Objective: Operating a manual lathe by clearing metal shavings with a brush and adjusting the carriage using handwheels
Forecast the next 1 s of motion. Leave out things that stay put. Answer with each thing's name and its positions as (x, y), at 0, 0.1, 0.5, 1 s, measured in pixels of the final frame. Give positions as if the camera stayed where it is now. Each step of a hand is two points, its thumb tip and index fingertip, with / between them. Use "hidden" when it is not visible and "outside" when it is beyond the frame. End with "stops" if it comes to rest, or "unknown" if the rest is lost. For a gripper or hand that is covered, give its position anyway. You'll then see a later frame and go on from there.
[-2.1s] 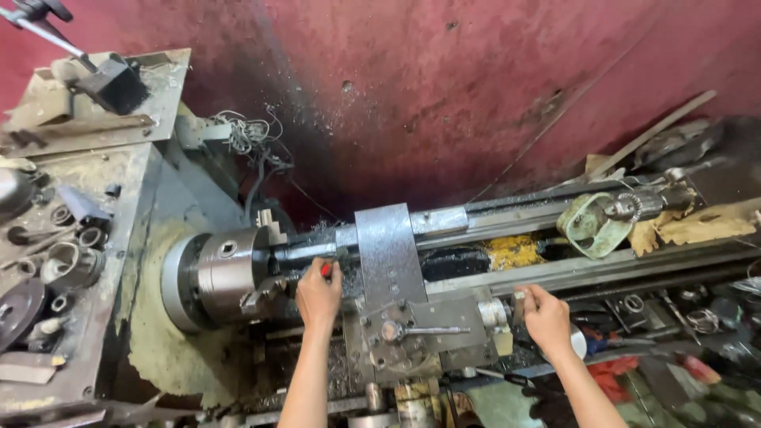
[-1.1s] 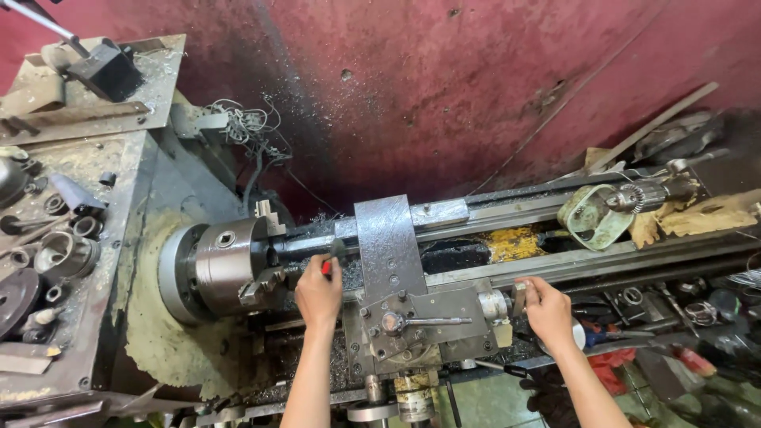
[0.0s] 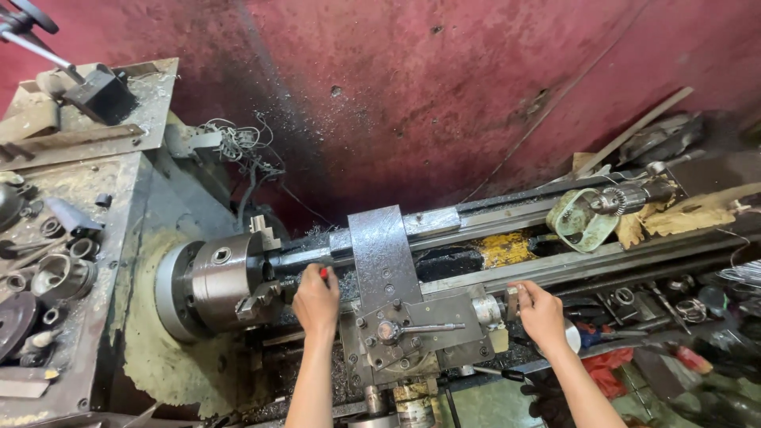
small brush with red-tipped handle: (325, 270) (337, 265) stops
left hand: (328, 274)/(324, 273) (340, 270)/(337, 266) (334, 275)/(335, 269) (340, 274)/(341, 269)

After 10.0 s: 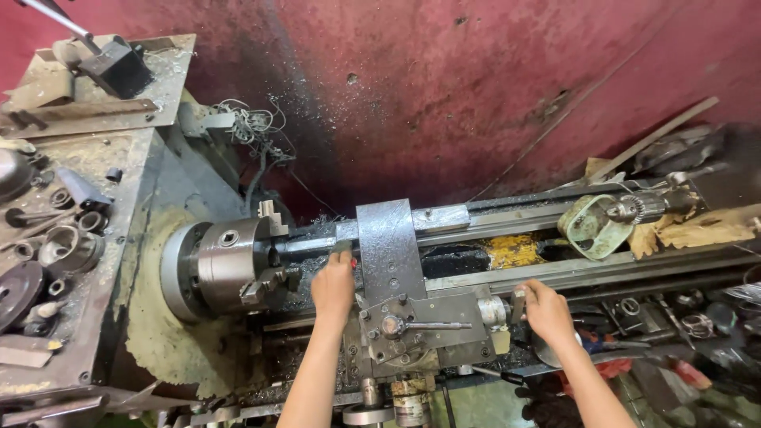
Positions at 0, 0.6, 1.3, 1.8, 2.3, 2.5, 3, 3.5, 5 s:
small brush with red-tipped handle: (347, 254) (349, 253) (340, 255) (346, 254) (346, 259) (334, 265) (351, 261) (379, 269) (325, 227)
left hand: (347, 267)/(348, 262) (346, 268)/(350, 261) (342, 268)/(345, 263) (347, 267)/(347, 265) (346, 273)/(346, 262) (340, 276)/(337, 265) (359, 268)/(353, 261) (375, 278)/(372, 270) (319, 336)/(311, 323)
right hand: (524, 288)/(514, 290) (526, 289)/(516, 290) (524, 289)/(513, 290) (524, 290)/(513, 290) (524, 290)/(513, 291) (524, 291)/(514, 292) (513, 259)/(509, 249) (385, 270)/(370, 263) (324, 232)/(327, 226)

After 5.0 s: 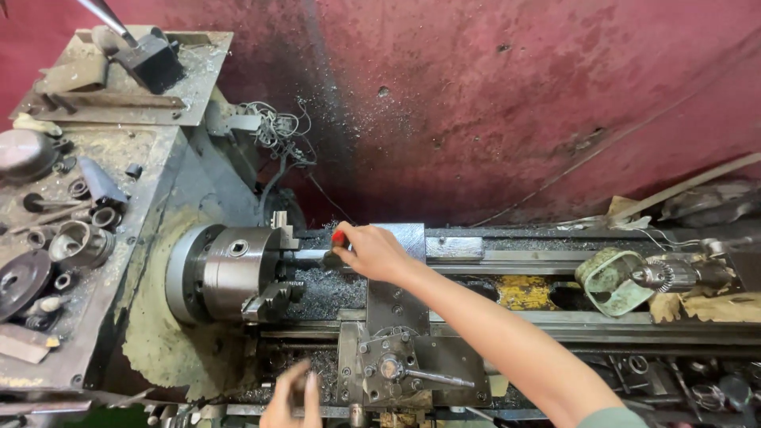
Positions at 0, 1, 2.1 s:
small brush with red-tipped handle: (337, 246) (319, 284) (340, 273)
left hand: (316, 362)/(310, 346) (321, 288)/(321, 284) (342, 280)/(339, 273)
right hand: (336, 251)/(340, 244) (484, 275)/(476, 260) (438, 272)/(433, 257)

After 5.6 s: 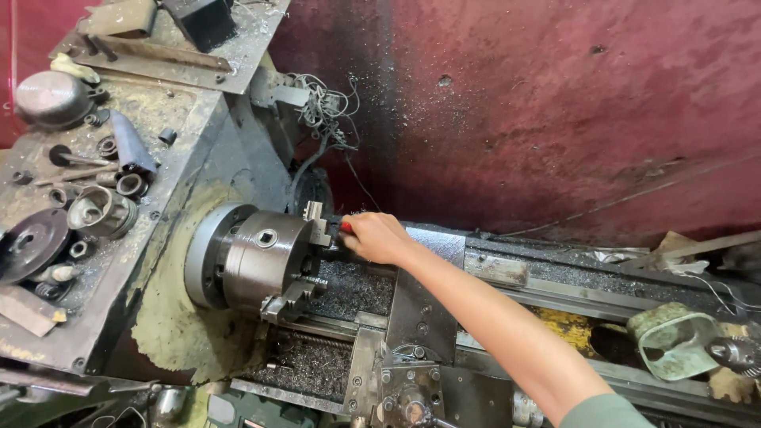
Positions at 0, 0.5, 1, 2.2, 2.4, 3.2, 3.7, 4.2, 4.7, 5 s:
right hand: (345, 237)/(351, 236) (350, 241)/(355, 237) (341, 239)/(342, 236) (337, 232)/(331, 222) (327, 232)/(324, 223) (343, 240)/(353, 236) (342, 236)/(342, 232) (343, 239)/(341, 235) (346, 242)/(347, 239) (339, 239)/(337, 233)

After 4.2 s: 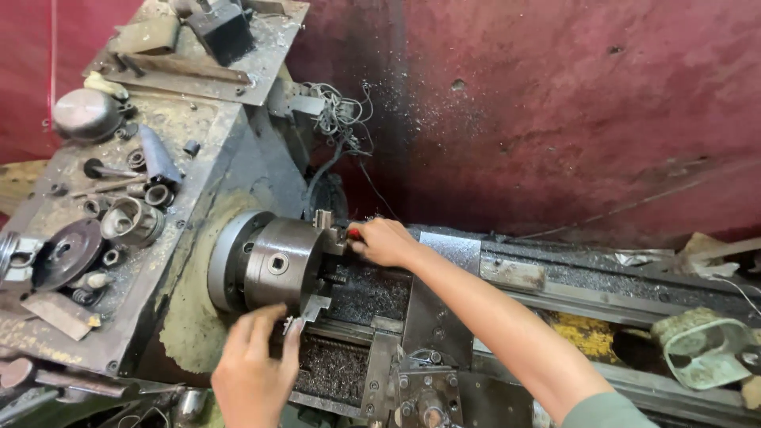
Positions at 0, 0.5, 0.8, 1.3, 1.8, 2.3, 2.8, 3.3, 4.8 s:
small brush with red-tipped handle: (351, 234) (355, 237) (349, 233) (355, 223) (364, 231) (374, 233) (346, 231) (379, 225) (377, 219)
left hand: (301, 321)/(283, 304) (316, 288)/(290, 221) (315, 284)/(288, 222) (313, 283)/(291, 223) (313, 284)/(290, 225) (313, 283)/(290, 225) (319, 279)/(291, 223) stops
right hand: (354, 241)/(352, 238) (357, 245)/(358, 241) (350, 242)/(348, 236) (350, 226)/(352, 225) (364, 235)/(370, 234) (374, 239)/(380, 239) (340, 236)/(333, 226) (379, 224)/(378, 226) (373, 226)/(377, 225)

